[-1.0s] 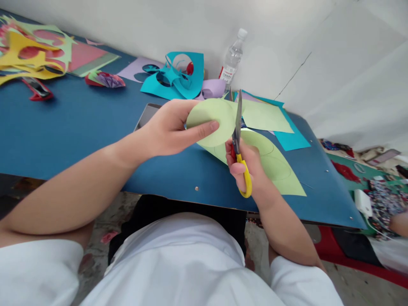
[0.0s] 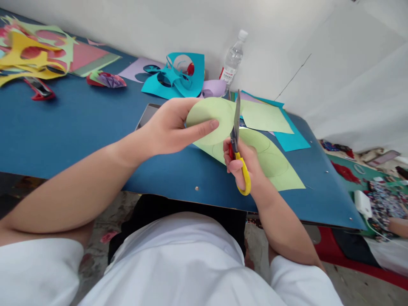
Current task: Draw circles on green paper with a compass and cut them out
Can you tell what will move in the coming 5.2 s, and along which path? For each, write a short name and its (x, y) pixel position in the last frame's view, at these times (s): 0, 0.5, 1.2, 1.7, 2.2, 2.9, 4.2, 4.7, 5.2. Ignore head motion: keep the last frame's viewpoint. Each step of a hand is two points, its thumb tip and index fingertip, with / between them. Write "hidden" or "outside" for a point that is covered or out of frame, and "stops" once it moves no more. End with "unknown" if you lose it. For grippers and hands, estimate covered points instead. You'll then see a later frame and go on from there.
green paper circle: (209, 122) (211, 122) (210, 120) (209, 126) (210, 128) (210, 130) (208, 130) (208, 128) (208, 127)
left hand: (226, 129)/(208, 129) (228, 127)/(209, 129) (229, 124)/(209, 128) (227, 135)/(203, 137) (228, 140)/(203, 139) (226, 142)/(204, 141) (221, 144)/(200, 142) (223, 140)/(204, 137) (224, 132)/(204, 133)

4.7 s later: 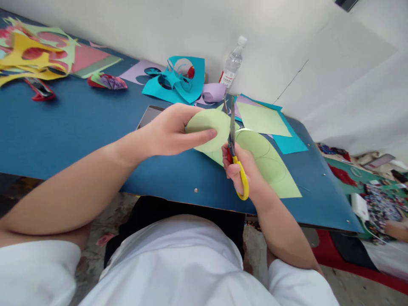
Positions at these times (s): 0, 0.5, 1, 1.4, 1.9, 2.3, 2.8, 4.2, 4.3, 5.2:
left hand: (223, 143)/(204, 140) (224, 136)/(204, 136) (225, 134)/(207, 134) (219, 131)/(207, 133) (218, 133)/(205, 134) (220, 138)/(205, 138) (220, 142)/(205, 141) (220, 145)/(202, 141) (218, 143)/(203, 141) (212, 145)/(196, 141)
right hand: (226, 165)/(221, 160) (226, 166)/(223, 160) (226, 165)/(223, 161) (224, 165)/(221, 161) (225, 165)/(218, 160) (222, 166)/(217, 157) (219, 168)/(216, 156) stops

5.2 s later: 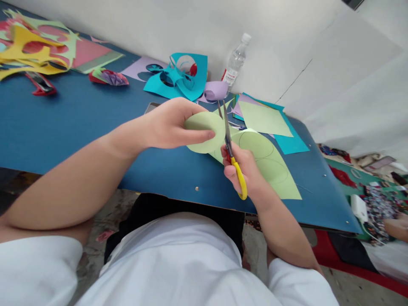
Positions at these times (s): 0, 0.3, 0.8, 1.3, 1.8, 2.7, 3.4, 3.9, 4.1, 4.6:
yellow and red handled scissors: (230, 150) (229, 151) (229, 150) (231, 148) (231, 149) (228, 149) (227, 149) (231, 143) (232, 140) (235, 136)
green paper sheet with drawn circles: (256, 156) (256, 156) (255, 155) (252, 150) (251, 150) (248, 149) (246, 148) (235, 146) (227, 141) (239, 133)
green paper circle: (205, 133) (204, 132) (202, 131) (203, 124) (203, 125) (199, 126) (197, 126) (197, 117) (197, 109) (187, 112)
left hand: (214, 143)/(199, 139) (212, 138)/(194, 139) (209, 135)/(191, 135) (214, 132)/(195, 129) (212, 132)/(195, 133) (206, 131)/(191, 130) (204, 130)/(191, 130) (200, 121)/(194, 125) (192, 118)/(190, 118) (179, 116)/(184, 99)
right hand: (220, 168)/(223, 161) (220, 167)/(224, 162) (221, 166)/(225, 162) (223, 161)/(223, 160) (222, 162)/(225, 162) (219, 160)/(224, 163) (216, 161)/(224, 163) (220, 148)/(226, 157) (220, 143)/(227, 152) (225, 135)/(230, 149)

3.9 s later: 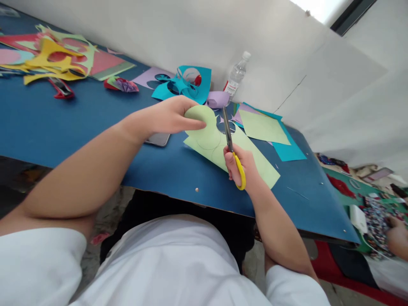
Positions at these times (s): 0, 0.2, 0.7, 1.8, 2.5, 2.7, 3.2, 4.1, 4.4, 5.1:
yellow and red handled scissors: (231, 147) (232, 144) (235, 140) (266, 134) (279, 139) stops
green paper sheet with drawn circles: (235, 150) (227, 146) (239, 139) (239, 139) (239, 139) (239, 139) (240, 139) (240, 140) (241, 140) (245, 137)
green paper circle: (200, 122) (201, 115) (191, 118) (191, 114) stops
left hand: (203, 126)/(197, 129) (195, 123)/(193, 123) (183, 121)/(188, 106) (199, 134)/(202, 129) (210, 133)/(213, 126) (211, 131)/(212, 125) (212, 147)/(215, 131) (213, 145)/(215, 128) (210, 137)/(213, 131) (225, 140)/(224, 144)
right hand: (220, 150)/(226, 160) (220, 146)/(227, 156) (225, 139)/(230, 153) (253, 129)/(261, 139) (285, 124)/(273, 137) (284, 122)/(272, 137) (282, 128)/(273, 138) unknown

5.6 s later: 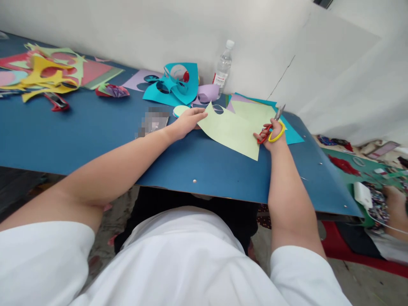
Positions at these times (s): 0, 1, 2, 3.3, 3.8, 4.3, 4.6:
yellow and red handled scissors: (273, 126) (274, 126) (268, 123) hidden (254, 120) (241, 122) (224, 131)
green paper sheet with drawn circles: (232, 130) (232, 141) (235, 157) (214, 76) (211, 86) (193, 91) (182, 72)
left hand: (208, 116)/(211, 113) (211, 136)/(213, 131) (220, 156)/(225, 157) (200, 133)/(212, 107) (215, 142)/(223, 120) (210, 114)/(209, 90) (203, 107)/(194, 70)
right hand: (271, 119)/(268, 125) (270, 118)/(269, 125) (261, 119)/(262, 122) unknown

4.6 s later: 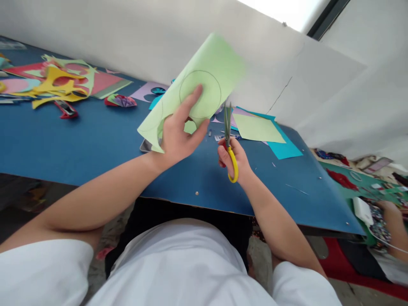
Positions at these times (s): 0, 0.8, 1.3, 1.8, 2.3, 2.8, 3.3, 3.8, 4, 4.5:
green paper sheet with drawn circles: (194, 92) (203, 117) (205, 121) (204, 121) (204, 122) stops
left hand: (210, 122)/(203, 88) (221, 150)/(224, 101) (220, 154)/(226, 113) (221, 155)/(229, 120) (222, 156)/(230, 120) stops
right hand: (214, 144)/(219, 146) (220, 145)/(212, 139) (226, 143)/(214, 139) (228, 144)/(215, 143) (229, 143)/(215, 144) (230, 143)/(218, 147) (230, 142)/(218, 145) (233, 142)/(218, 150) (232, 140)/(217, 146) (232, 139)/(216, 146)

